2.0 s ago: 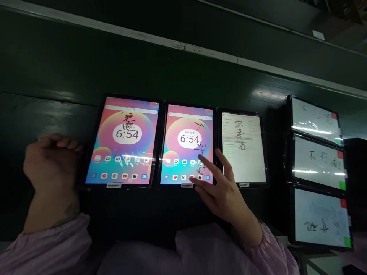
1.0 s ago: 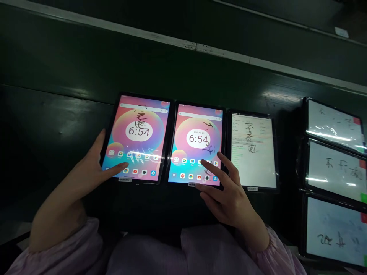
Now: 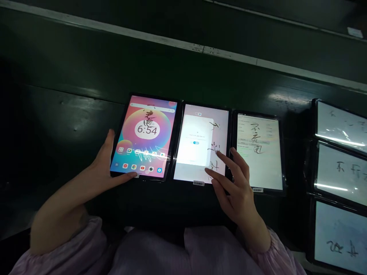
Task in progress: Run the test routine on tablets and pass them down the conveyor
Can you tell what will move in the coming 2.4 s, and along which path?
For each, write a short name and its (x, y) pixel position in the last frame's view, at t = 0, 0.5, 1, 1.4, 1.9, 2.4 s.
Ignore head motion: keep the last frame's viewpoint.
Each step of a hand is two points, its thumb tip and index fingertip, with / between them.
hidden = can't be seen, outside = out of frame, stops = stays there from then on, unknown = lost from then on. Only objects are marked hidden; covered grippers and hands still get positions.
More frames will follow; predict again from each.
left hand: (137, 167)/(102, 127) (143, 159)/(104, 124) (123, 135)/(112, 118) (126, 133)/(121, 120) (139, 139)/(111, 116) (137, 134)/(112, 114)
right hand: (213, 175)/(205, 170) (214, 175)/(206, 169) (189, 167)/(185, 154) (189, 160)/(185, 148) (213, 156)/(207, 148) (220, 153)/(212, 147)

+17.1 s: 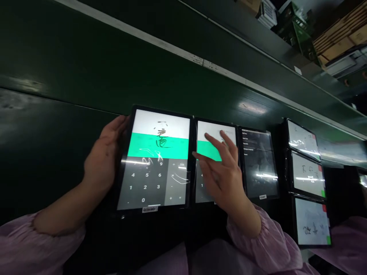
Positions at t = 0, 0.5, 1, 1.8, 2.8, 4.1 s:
left hand: (120, 130)/(123, 118) (121, 138)/(127, 124) (131, 153)/(127, 123) (130, 152)/(128, 124) (134, 145)/(130, 122) (140, 124)/(140, 106)
right hand: (207, 158)/(194, 154) (183, 151)/(174, 149) (155, 170)/(146, 165) (186, 153)/(176, 151) (256, 152)/(247, 142) (271, 168)/(269, 161)

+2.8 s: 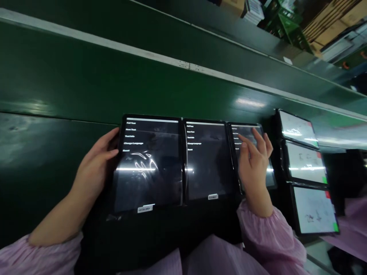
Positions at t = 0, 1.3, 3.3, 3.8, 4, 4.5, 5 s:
left hand: (123, 149)/(120, 129) (128, 130)/(128, 114) unknown
right hand: (243, 144)/(235, 136) (262, 159)/(262, 152) (248, 173)/(237, 173) (259, 155)/(250, 150) (250, 146)/(242, 139) (225, 143)/(217, 135) (228, 145)/(219, 138)

